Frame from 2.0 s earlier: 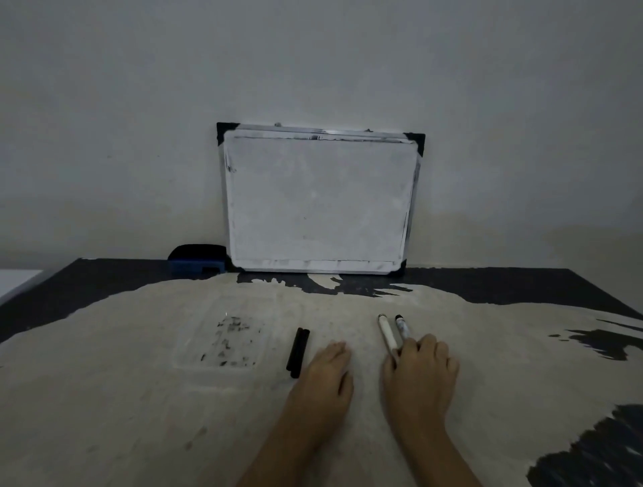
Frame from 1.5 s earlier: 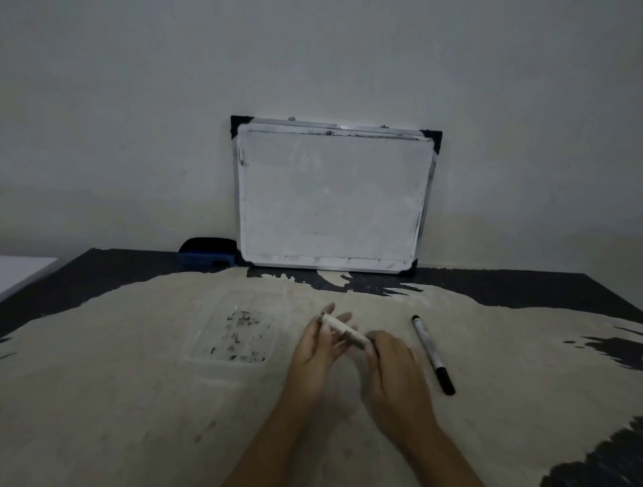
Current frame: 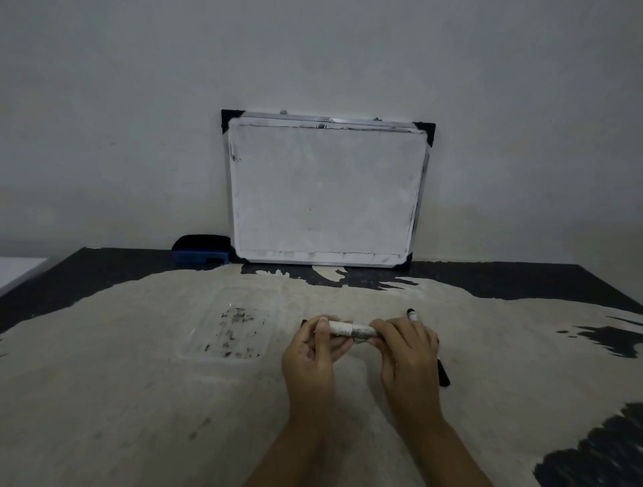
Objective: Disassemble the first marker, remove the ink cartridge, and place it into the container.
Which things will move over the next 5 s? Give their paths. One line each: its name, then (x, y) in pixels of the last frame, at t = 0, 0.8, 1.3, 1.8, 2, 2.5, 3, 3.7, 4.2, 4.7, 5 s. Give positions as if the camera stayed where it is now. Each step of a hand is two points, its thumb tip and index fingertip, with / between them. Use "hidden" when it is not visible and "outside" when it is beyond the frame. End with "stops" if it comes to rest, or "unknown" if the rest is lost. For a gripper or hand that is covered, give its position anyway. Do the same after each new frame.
white marker with worn grey label: (368, 332) (374, 337) (396, 328) (403, 337) (407, 329) (403, 335) (405, 333) (393, 329) (386, 319) (406, 313) (392, 320)
white marker end plug: (323, 327) (326, 329) (337, 338) (342, 353) (344, 357) (339, 360) stops
left hand: (324, 322)/(339, 320) (328, 323)/(343, 321) (356, 330)/(356, 320) (346, 347)/(357, 345) (348, 349)/(353, 333) (358, 353)/(353, 327) (362, 355)/(358, 326) (368, 343)/(370, 327) (351, 332)/(354, 323) (351, 342)/(348, 321) (368, 360)/(352, 324)
right hand: (378, 328)/(370, 324) (372, 330)/(364, 327) (393, 330)/(390, 318) (403, 351)/(388, 337) (409, 332)/(391, 330) (405, 338)/(388, 338) (404, 344)/(388, 339) (390, 341)/(377, 327) (383, 321)/(426, 301) (385, 326)/(391, 314) (378, 329)/(382, 326)

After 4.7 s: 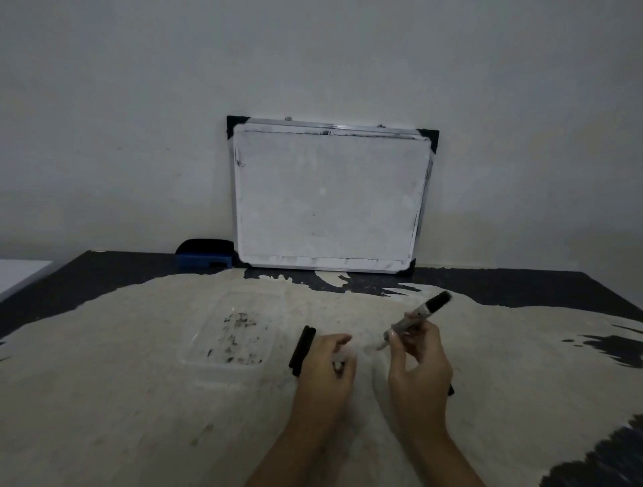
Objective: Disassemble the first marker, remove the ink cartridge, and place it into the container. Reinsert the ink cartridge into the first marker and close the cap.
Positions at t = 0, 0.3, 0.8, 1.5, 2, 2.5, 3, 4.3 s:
white marker with worn grey label: (410, 320) (395, 327) (410, 329) (413, 328) (434, 328) (434, 328) (414, 325) (232, 301)
black ink cartridge: hidden hidden hidden (361, 351) (366, 340) (295, 296) (235, 334) (240, 348)
left hand: (354, 349)/(352, 328) (371, 367)/(355, 331) (375, 357)/(361, 325) (370, 356)/(367, 338) (359, 341)/(360, 332) (292, 315)/(285, 300) (231, 335)/(225, 333) (227, 304)/(220, 291)
right hand: (388, 333)/(394, 321) (382, 336)/(385, 334) (398, 329)/(400, 327) (398, 331)/(397, 331) (421, 323)/(414, 322) (426, 324)/(417, 321) (404, 327)/(400, 322) (293, 381)/(287, 373)

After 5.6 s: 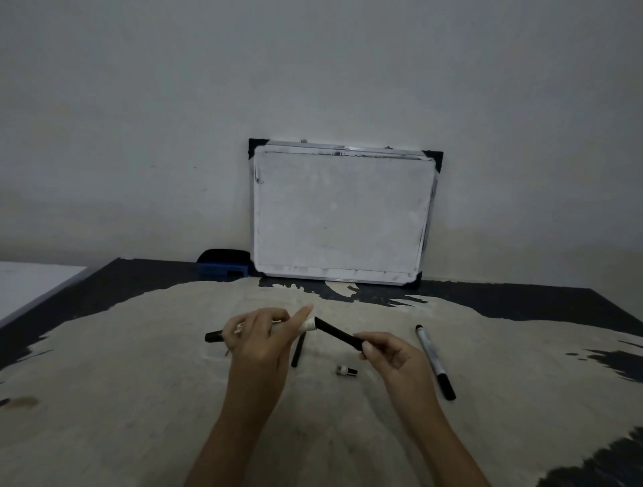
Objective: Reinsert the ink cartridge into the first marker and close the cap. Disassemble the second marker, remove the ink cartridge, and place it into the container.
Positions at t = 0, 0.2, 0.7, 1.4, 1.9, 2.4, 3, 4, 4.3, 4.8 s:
white marker with worn grey label: (261, 330) (261, 334) (285, 349) (318, 361) (318, 363) (323, 361) (326, 359) (401, 322) (450, 352) (447, 353)
white marker end plug: (347, 372) (347, 372) (347, 372) (375, 338) (365, 341) (359, 342) (354, 344) (385, 292) (440, 329) (437, 330)
left hand: (297, 328)/(304, 302) (289, 349)/(307, 313) (330, 344)/(329, 322) (354, 352)/(351, 345) (355, 353)/(352, 346) (353, 358)/(353, 345) (353, 360)/(353, 355) (357, 368)/(350, 329) (360, 379)/(349, 346) (358, 378)/(352, 344)
right hand: (362, 345)/(353, 336) (379, 337)/(368, 329) (348, 345)/(343, 338) (378, 340)/(376, 329) (367, 341)/(366, 331) (359, 346)/(359, 335) (351, 353)/(352, 339) (403, 343)/(409, 344) (457, 361)/(458, 375) (451, 357)/(464, 356)

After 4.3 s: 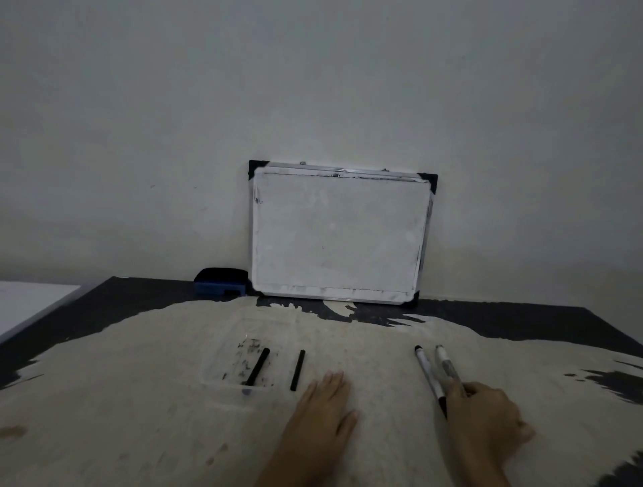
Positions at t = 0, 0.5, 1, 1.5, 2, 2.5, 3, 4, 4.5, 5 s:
white marker with worn grey label: (452, 377) (449, 378) (457, 395) stops
white marker with black ends: (433, 382) (433, 382) (433, 382) (428, 370) (374, 379) (355, 385) (369, 377) (426, 364) (413, 368) (391, 370)
black ink cartridge: hidden hidden hidden hidden hidden hidden hidden hidden (368, 389) (340, 380)
black marker end plug: (418, 348) (418, 348) (418, 348) (418, 349) (346, 343) (321, 369) (333, 377) (343, 400) stops
left hand: (361, 404)/(349, 368) (358, 402)/(352, 366) (360, 403)/(352, 365) (359, 402)/(352, 365) (331, 363)/(338, 347) (324, 362)/(341, 367) (333, 370)/(343, 375) (350, 396)/(360, 382) (356, 390)/(356, 369) (346, 371)/(353, 365)
right hand: (458, 383)/(459, 397) (452, 379)/(464, 378) (369, 388)/(369, 358) (424, 389)/(422, 360) (384, 372)/(371, 359) (358, 386)/(357, 404) (377, 379)/(372, 377) (423, 370)/(406, 367) (406, 384)/(391, 374) (385, 386)/(370, 362)

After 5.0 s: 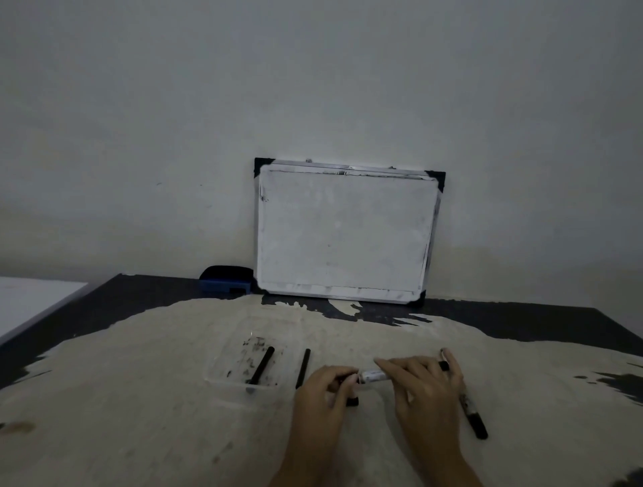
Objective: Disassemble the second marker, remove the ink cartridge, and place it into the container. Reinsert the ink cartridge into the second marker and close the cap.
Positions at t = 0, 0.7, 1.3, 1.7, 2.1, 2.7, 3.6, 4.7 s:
white marker with black ends: (402, 372) (407, 365) (363, 369) (290, 335) (268, 334) (297, 338) (296, 358) (343, 381)
black ink cartridge: (303, 369) (303, 369) (303, 369) (303, 369) (303, 367) (344, 338) (363, 347) hidden
black ink cartridge: (347, 380) (276, 362) (280, 375) stops
black marker end plug: (352, 402) (352, 402) (352, 402) (352, 402) (352, 402) (352, 402) (352, 402) (390, 348)
left hand: (353, 370)/(359, 364) (267, 359)/(269, 353) (360, 368)/(359, 362) (280, 334)/(280, 329) (259, 331)/(257, 325) (300, 336)/(298, 326) (325, 351)/(327, 335) (370, 371)/(372, 349)
right hand: (391, 386)/(377, 362) (394, 379)/(391, 347) (361, 378)/(360, 368) (345, 379)/(340, 363) (296, 401)/(291, 398) (358, 354)/(352, 340) (372, 344)/(367, 334) (390, 350)/(382, 341)

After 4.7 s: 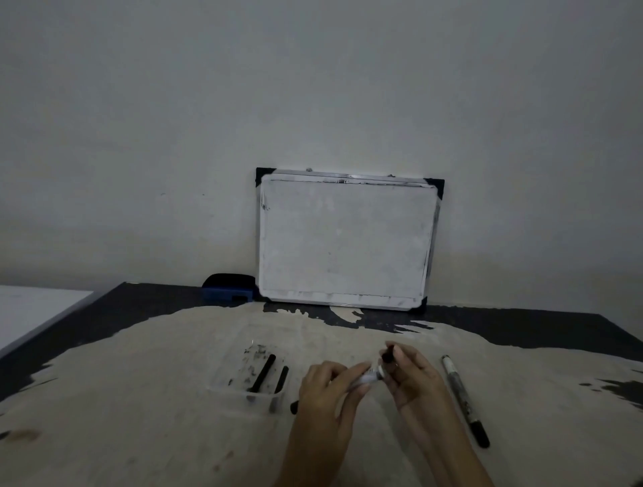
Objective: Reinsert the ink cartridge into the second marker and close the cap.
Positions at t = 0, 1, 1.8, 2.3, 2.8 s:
white marker with worn grey label: (465, 400) (465, 400) (465, 400) (465, 400) (449, 371)
white marker with black ends: (342, 389) (347, 391) (434, 375) (448, 382) (444, 381)
black marker end plug: (389, 355) (380, 360) (422, 343) (440, 365) (434, 364)
left hand: (369, 378)/(372, 356) (366, 384)/(355, 365) (347, 390)/(339, 357) (342, 394)/(334, 363) (342, 397)/(333, 364)
right hand: (389, 357)/(381, 349) (370, 370)/(374, 353) (428, 386)/(436, 387) (443, 384)/(460, 378) (438, 391)/(459, 374)

